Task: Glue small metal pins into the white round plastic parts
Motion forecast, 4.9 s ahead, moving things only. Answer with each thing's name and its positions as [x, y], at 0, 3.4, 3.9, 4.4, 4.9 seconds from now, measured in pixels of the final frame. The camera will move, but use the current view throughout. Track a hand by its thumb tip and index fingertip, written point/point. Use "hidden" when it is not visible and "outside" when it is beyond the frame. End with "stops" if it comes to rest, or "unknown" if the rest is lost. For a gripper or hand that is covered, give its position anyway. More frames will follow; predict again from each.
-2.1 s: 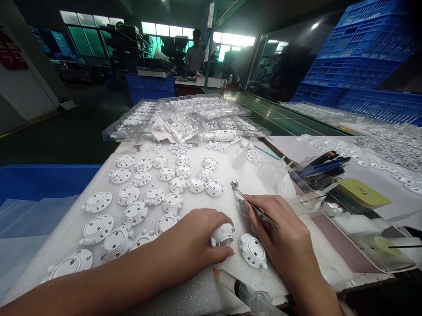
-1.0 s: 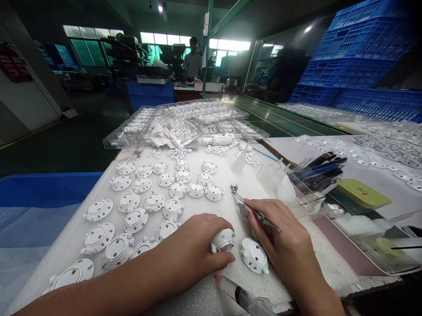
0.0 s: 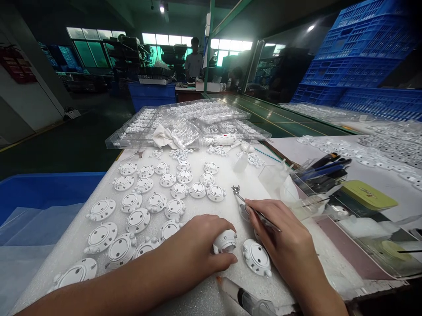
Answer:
metal tweezers: [259, 213] [274, 238] [273, 237] [304, 247] [352, 262]
left hand: [236, 262]/[239, 238] [234, 254]/[228, 233] [233, 255]/[227, 235] stops
right hand: [252, 216]/[244, 205] [269, 237]/[261, 231] [268, 235]/[260, 230] unknown

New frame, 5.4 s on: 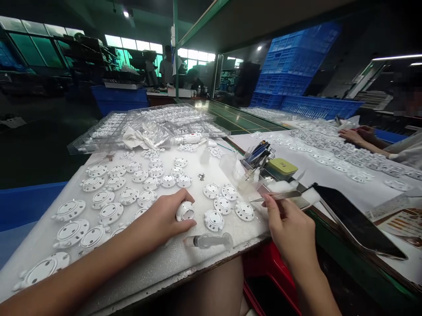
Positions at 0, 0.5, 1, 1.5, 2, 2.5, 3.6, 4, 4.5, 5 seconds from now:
white round plastic part: [185, 212] [184, 211] [163, 235] stops
white round plastic part: [184, 181] [184, 181] [184, 181] [184, 181] [184, 181] [184, 181] [185, 180] [186, 184] [191, 194] [189, 183]
clear glue syringe with orange tip: [210, 241] [210, 241] [210, 241] [210, 241] [210, 241] [210, 241] [210, 241] [210, 241] [265, 201] [284, 201]
left hand: [194, 220]/[192, 206] [188, 220]/[196, 202] [189, 165]/[182, 155] [200, 162]/[199, 158] [195, 164]/[194, 158] [194, 162]/[194, 156] [186, 191]/[193, 175] [187, 195]/[195, 180] [192, 207]/[201, 191] [192, 192]/[195, 176]
right hand: [267, 198]/[265, 202] [264, 194]/[259, 201] [273, 206]/[266, 199] [276, 209]/[268, 202] [272, 209]/[268, 202] [272, 208]/[268, 201] [274, 215]/[274, 208] [219, 242]/[222, 218] [362, 218]/[262, 208] [324, 191]/[306, 223]

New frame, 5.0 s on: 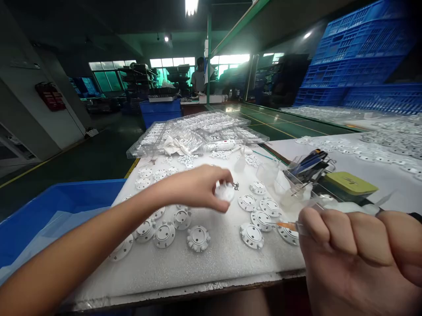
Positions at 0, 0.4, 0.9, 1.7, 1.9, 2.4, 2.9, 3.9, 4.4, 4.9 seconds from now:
white round plastic part: [225, 192] [225, 218] [225, 217] [225, 218] [225, 219] [225, 219] [225, 219] [216, 218] [219, 218] [222, 218]
clear glue syringe with orange tip: [356, 233] [308, 216] [294, 211] [291, 215] [291, 215] [295, 220] [296, 274] [256, 258] stops
left hand: [230, 203]/[231, 186] [228, 231]/[233, 215] [227, 229]/[232, 214] [228, 230]/[232, 214] [227, 230]/[232, 214] [228, 230]/[231, 215] [228, 231]/[230, 214] [222, 221]/[223, 213] unknown
right hand: outside/[399, 271] [373, 201]/[309, 231] [327, 193]/[289, 220] [324, 196]/[289, 225] [326, 198]/[289, 227] [339, 207]/[288, 230] [282, 242]/[263, 257] unknown

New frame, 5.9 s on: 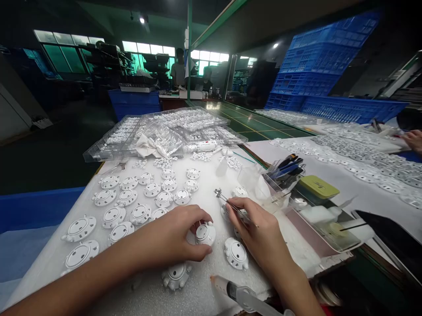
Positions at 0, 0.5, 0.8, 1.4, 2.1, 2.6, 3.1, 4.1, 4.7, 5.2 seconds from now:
white round plastic part: [205, 233] [205, 233] [205, 233] [205, 233] [202, 223] [192, 210] [191, 210] [191, 210] [192, 210] [195, 213]
metal tweezers: [237, 212] [234, 212] [234, 213] [234, 214] [257, 210] [245, 227] [249, 231] [248, 232] [248, 233] [255, 223]
small metal pin: hidden hidden hidden hidden [217, 206] hidden hidden [205, 232] [206, 232] [210, 220]
left hand: [210, 249]/[213, 226] [210, 247]/[216, 226] [210, 248]/[216, 226] [210, 247]/[215, 226] [209, 236]/[206, 215] [203, 220]/[196, 203] [201, 219]/[196, 203] [203, 219]/[196, 204] [201, 219]/[196, 203] [204, 223]/[199, 205]
right hand: [231, 209]/[229, 205] [226, 211]/[224, 205] [226, 212]/[223, 205] [226, 212]/[222, 207] [246, 203]/[247, 208] [229, 225]/[233, 232] [232, 227]/[238, 235] [231, 229]/[234, 235] [230, 230]/[233, 235] [239, 220]/[241, 224]

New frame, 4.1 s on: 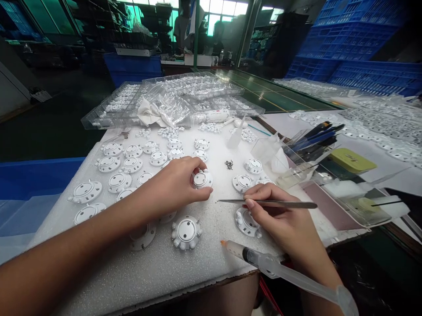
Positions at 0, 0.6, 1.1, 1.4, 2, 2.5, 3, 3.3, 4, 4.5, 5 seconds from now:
white round plastic part: [202, 180] [202, 180] [206, 183] [209, 184] [208, 185] [221, 189] [222, 192] [222, 192] [221, 191] [222, 193] [222, 188]
metal tweezers: [268, 203] [267, 204] [278, 194] [270, 189] [276, 188] [263, 192] [262, 193] [262, 194] [259, 194] [261, 194] [303, 200]
small metal pin: [217, 202] [217, 202] [223, 190] [218, 188] hidden hidden hidden hidden hidden hidden hidden
left hand: [215, 189]/[207, 174] [213, 189]/[206, 173] [216, 193]/[210, 176] [220, 195]/[214, 177] [219, 195]/[213, 177] [232, 202]/[226, 181] [234, 205]/[228, 186] [233, 205]/[227, 187] [231, 204]/[226, 186] [232, 204]/[227, 185] [235, 202]/[227, 178]
right hand: [246, 199]/[249, 205] [245, 201]/[248, 206] [258, 190]/[259, 195] [254, 184]/[254, 188] [258, 182]/[259, 190] [239, 190]/[240, 183] [235, 192]/[241, 183] [234, 193]/[241, 184] [234, 194]/[240, 185] [240, 189]/[239, 183] unknown

